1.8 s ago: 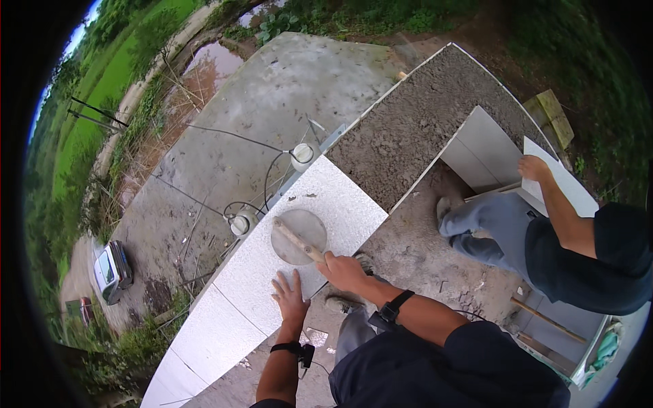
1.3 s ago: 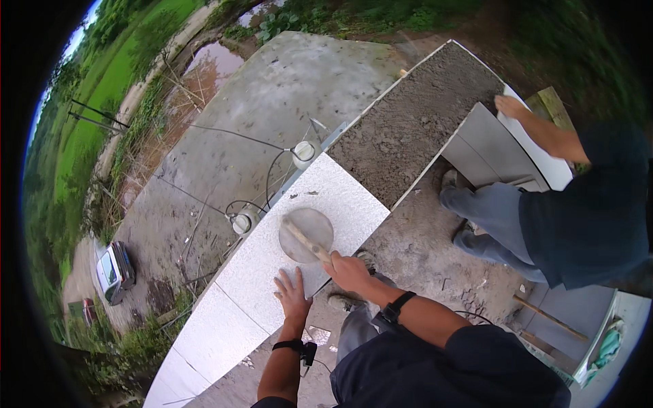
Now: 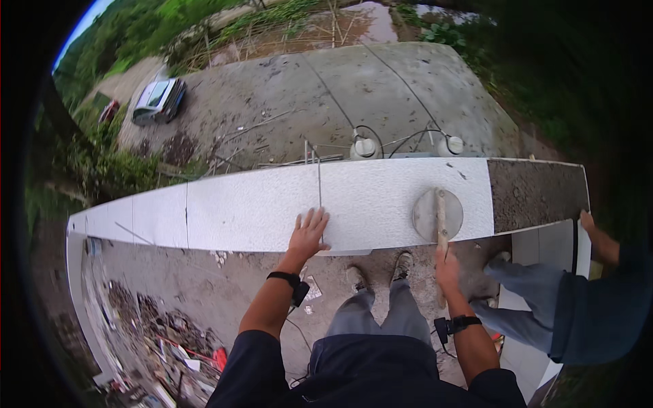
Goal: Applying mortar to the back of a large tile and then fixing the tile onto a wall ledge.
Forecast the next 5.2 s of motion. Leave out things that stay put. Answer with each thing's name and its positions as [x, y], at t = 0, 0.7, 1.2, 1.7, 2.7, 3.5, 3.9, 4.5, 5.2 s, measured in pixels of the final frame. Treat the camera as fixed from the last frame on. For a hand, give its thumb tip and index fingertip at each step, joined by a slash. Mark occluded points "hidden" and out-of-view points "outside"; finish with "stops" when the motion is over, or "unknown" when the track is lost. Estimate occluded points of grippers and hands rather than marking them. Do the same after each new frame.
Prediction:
round tile tamper with wooden handle: [440, 220] [384, 230] [384, 240] [382, 247] [433, 226] [428, 228] [450, 226] [408, 219] [400, 229]
left hand: [327, 249]/[325, 214] [327, 250]/[326, 214] [326, 248]/[326, 212] [325, 252]/[327, 215] [387, 253]/[397, 219] [399, 249]/[405, 222] [374, 237]/[347, 214] [360, 249]/[326, 241] [348, 270]/[330, 249]
right hand: [438, 249]/[439, 255] [396, 259]/[405, 260] [394, 268]/[402, 268] [396, 273]/[405, 276] [446, 255]/[450, 258] [446, 255]/[451, 256] [454, 255]/[458, 257] [429, 241]/[436, 235] [474, 256]/[480, 251]

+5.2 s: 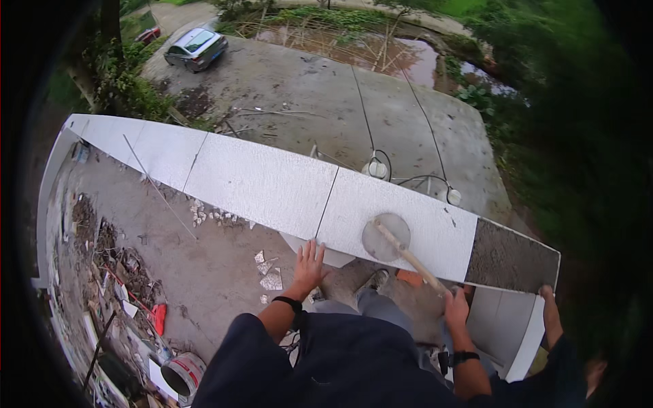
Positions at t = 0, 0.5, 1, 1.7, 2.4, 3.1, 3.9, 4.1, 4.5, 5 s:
left hand: [329, 267]/[321, 242] [279, 316]/[275, 307] [286, 326]/[291, 324] [301, 342]/[303, 340] [258, 392]/[262, 388] [211, 387]/[217, 386] [217, 347]/[221, 342] [215, 347]/[219, 344] [208, 348]/[212, 345] [208, 344]/[213, 342]
right hand: [445, 292]/[452, 291] [404, 367]/[412, 364] [389, 368]/[394, 365] outside outside outside [205, 357]/[211, 359] [204, 357]/[210, 359] [200, 355]/[207, 357] [198, 353]/[205, 355]

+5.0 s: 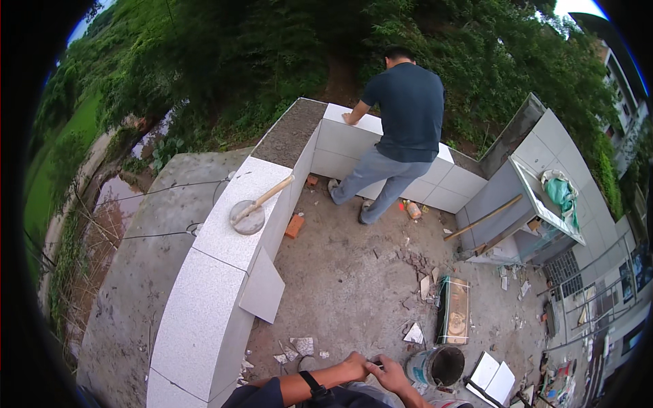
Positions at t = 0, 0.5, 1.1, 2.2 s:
left hand: [366, 374]/[363, 371] [372, 359]/[371, 355] [383, 370]/[394, 352] [285, 373]/[280, 370]
right hand: [366, 367]/[371, 365] [364, 371]/[375, 351] [359, 365]/[371, 335] outside

